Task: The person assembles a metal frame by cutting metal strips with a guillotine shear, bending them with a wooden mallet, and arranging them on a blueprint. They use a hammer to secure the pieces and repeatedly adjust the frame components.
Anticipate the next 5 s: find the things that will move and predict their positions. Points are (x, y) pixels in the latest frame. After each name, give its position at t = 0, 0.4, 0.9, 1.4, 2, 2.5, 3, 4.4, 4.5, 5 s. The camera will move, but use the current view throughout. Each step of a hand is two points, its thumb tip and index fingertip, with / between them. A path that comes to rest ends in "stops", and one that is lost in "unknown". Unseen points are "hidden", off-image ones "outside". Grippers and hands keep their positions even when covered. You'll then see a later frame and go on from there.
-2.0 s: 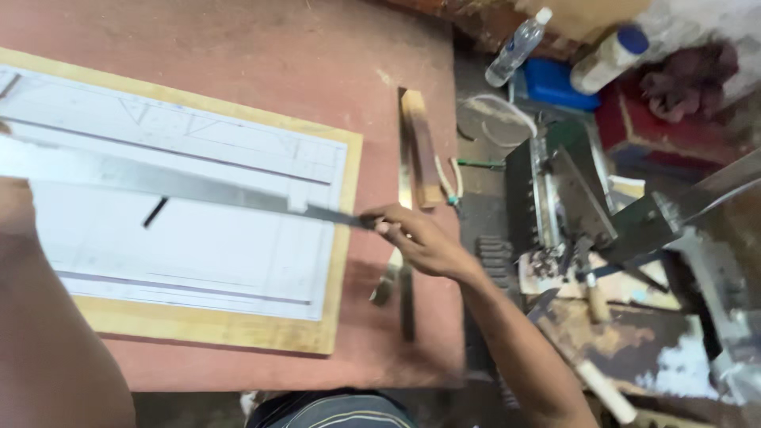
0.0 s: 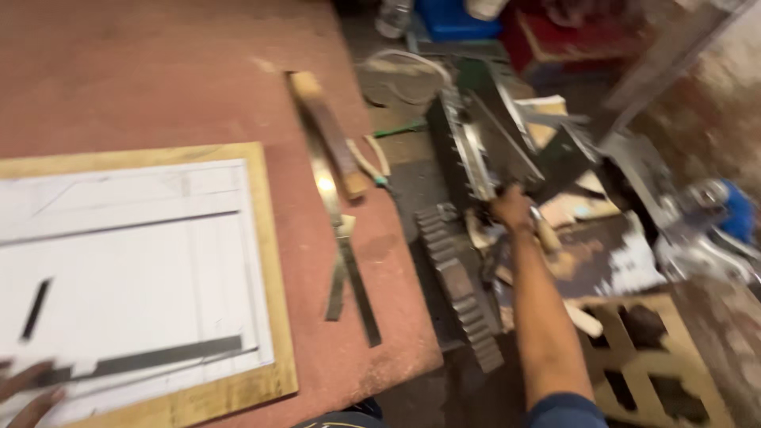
long notched steel strip: (30, 379) (7, 394) (5, 384) (2, 373) outside outside outside outside outside outside
left hand: (74, 375)/(62, 348) (83, 385)/(64, 370) (87, 372)/(70, 360) (83, 371)/(68, 358) (76, 375)/(71, 359) (80, 373)/(77, 356) (42, 382)/(34, 363) outside outside outside
right hand: (485, 195)/(499, 190) (501, 184)/(506, 179) (517, 216)/(518, 210) (404, 200)/(408, 194) (239, 178)/(245, 182) (233, 182)/(240, 183) (213, 312)/(219, 287) (214, 182)/(211, 177) (216, 180)/(213, 175) (219, 176)/(218, 170)

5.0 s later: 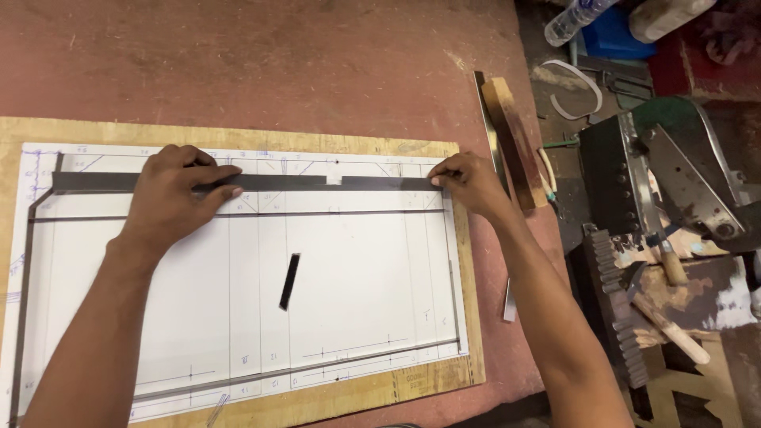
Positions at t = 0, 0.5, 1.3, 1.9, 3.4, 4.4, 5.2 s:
long notched steel strip: (244, 182) (255, 190) (277, 176) (266, 194) (253, 189) (247, 193) (247, 200)
wooden block mallet: (515, 143) (515, 143) (515, 143) (515, 143) (463, 232) (390, 227) (326, 229)
left hand: (239, 192)/(234, 171) (242, 201)/(237, 183) (247, 186)/(249, 184) (249, 200)/(250, 193) (230, 188)/(254, 185) (229, 193)/(240, 190) (212, 196)/(215, 201)
right hand: (433, 180)/(432, 173) (435, 189)/(436, 180) (446, 185)/(448, 178) (463, 187)/(465, 182) (458, 279)/(483, 238) (373, 288)/(394, 238) (333, 293)/(347, 239)

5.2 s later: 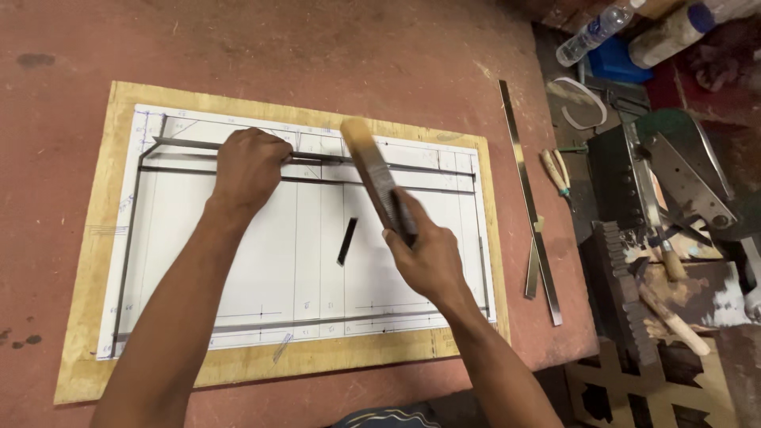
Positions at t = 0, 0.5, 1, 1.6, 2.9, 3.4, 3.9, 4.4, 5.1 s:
long notched steel strip: (315, 158) (326, 156) (320, 154) (333, 157) (315, 150) stops
wooden block mallet: (380, 184) (407, 175) (347, 185) (388, 173) (439, 203) (451, 185) (389, 194) (480, 242) (543, 189)
left hand: (285, 154)/(286, 159) (283, 154)/(284, 161) (281, 154)/(285, 158) (249, 162)/(251, 159) (256, 146)/(253, 137) (252, 143)/(251, 136) (249, 148)/(250, 138) (250, 134)/(240, 141) (328, 166)/(313, 142)
right hand: (387, 233)/(402, 189) (374, 228)/(395, 180) (365, 248)/(380, 199) (367, 241)/(389, 193) (445, 250)/(469, 214) (446, 247)/(488, 208) (413, 250)/(437, 203) (508, 283)/(513, 247) (553, 259)/(599, 223)

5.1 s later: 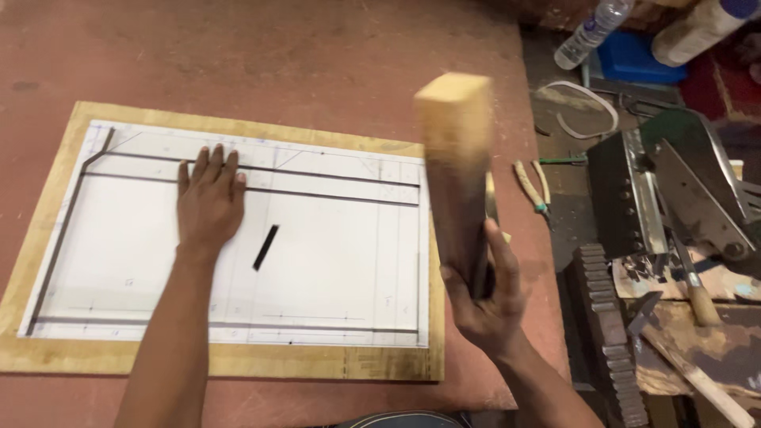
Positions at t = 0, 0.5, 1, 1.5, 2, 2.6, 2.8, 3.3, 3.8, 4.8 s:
wooden block mallet: (461, 190) (369, 182) (510, 292) (549, 252) stops
wooden-handled hammer: (692, 374) (692, 374) (692, 374) (692, 374) (692, 374) (692, 374) (692, 374) (692, 374) (692, 374) outside
small black blade piece: (265, 247) (265, 247) (265, 247) (274, 229) (379, 240) (483, 248) stops
short silver steel strip: (424, 292) (424, 292) (424, 292) (424, 292) (424, 292) (424, 292) (424, 292) (424, 292) (424, 292) (449, 255)
short notched brassy strip: (488, 284) (488, 284) (488, 284) (488, 284) (488, 284) (505, 268) (507, 275) (496, 260) stops
left hand: (241, 174)/(234, 153) (243, 170)/(238, 151) (256, 191)/(250, 180) (275, 232)/(269, 235) (379, 248)/(377, 241) (499, 323)/(498, 306) (490, 328)/(492, 313) (417, 327)/(406, 294) (405, 345)/(411, 327) (463, 283)/(453, 285)
right hand: (443, 265)/(481, 223) (365, 238)/(370, 190) (512, 341)/(533, 308) (550, 297)/(565, 275) (522, 358)/(540, 337) (529, 328)/(537, 307) (506, 302)/(510, 287) (422, 176)/(428, 176) (494, 317)/(489, 303) outside

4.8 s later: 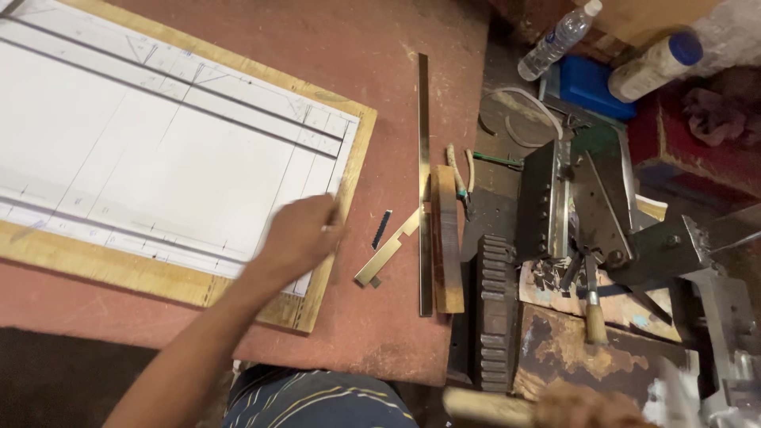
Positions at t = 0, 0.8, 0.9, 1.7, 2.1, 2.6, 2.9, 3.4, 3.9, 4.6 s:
wooden-handled hammer: (571, 410) (421, 302) (391, 271) (39, 166) outside outside outside outside (185, 198) (282, 279)
short silver steel strip: (340, 202) (411, 193) stops
left hand: (337, 222)/(329, 225) (120, 268)/(111, 257) (15, 242)/(2, 235) outside outside outside outside outside outside outside
right hand: outside (379, 313)/(397, 319) (360, 295)/(370, 297) (25, 178)/(60, 157) outside outside outside outside (177, 210)/(183, 216) (267, 264)/(269, 278)

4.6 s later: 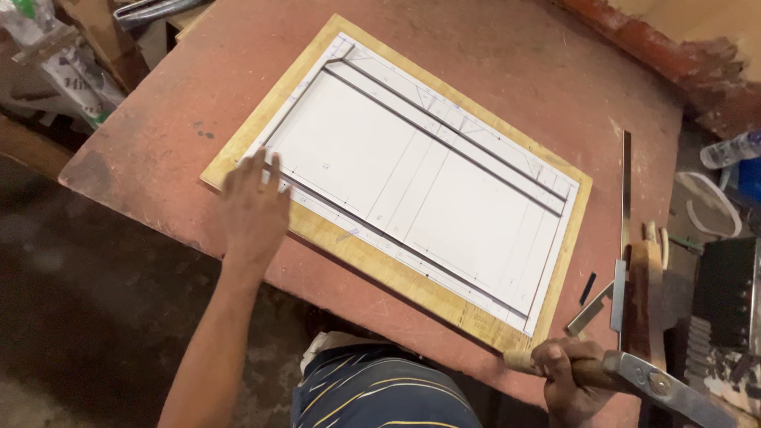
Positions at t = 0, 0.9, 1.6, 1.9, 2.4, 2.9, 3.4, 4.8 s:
wooden-handled hammer: (594, 372) outside outside outside (665, 392) (501, 301) (422, 264) (629, 423)
short notched brassy strip: (591, 309) (591, 309) (620, 324) (621, 320) (599, 330) stops
tiny metal shim: (586, 349) (586, 349) (505, 308) (466, 288) (390, 250) (364, 229) (362, 230) hidden
left hand: (291, 185)/(273, 158) (568, 363)/(577, 353) (615, 365)/(609, 366) (622, 366)/(611, 359) (396, 258)/(396, 247) (367, 237)/(354, 226) (365, 239)/(352, 229) (592, 385)/(608, 370)
right hand: (555, 346)/(558, 359) outside outside outside (628, 391)/(630, 392) (493, 312)/(490, 279) (416, 277)/(419, 228) outside/(660, 425)

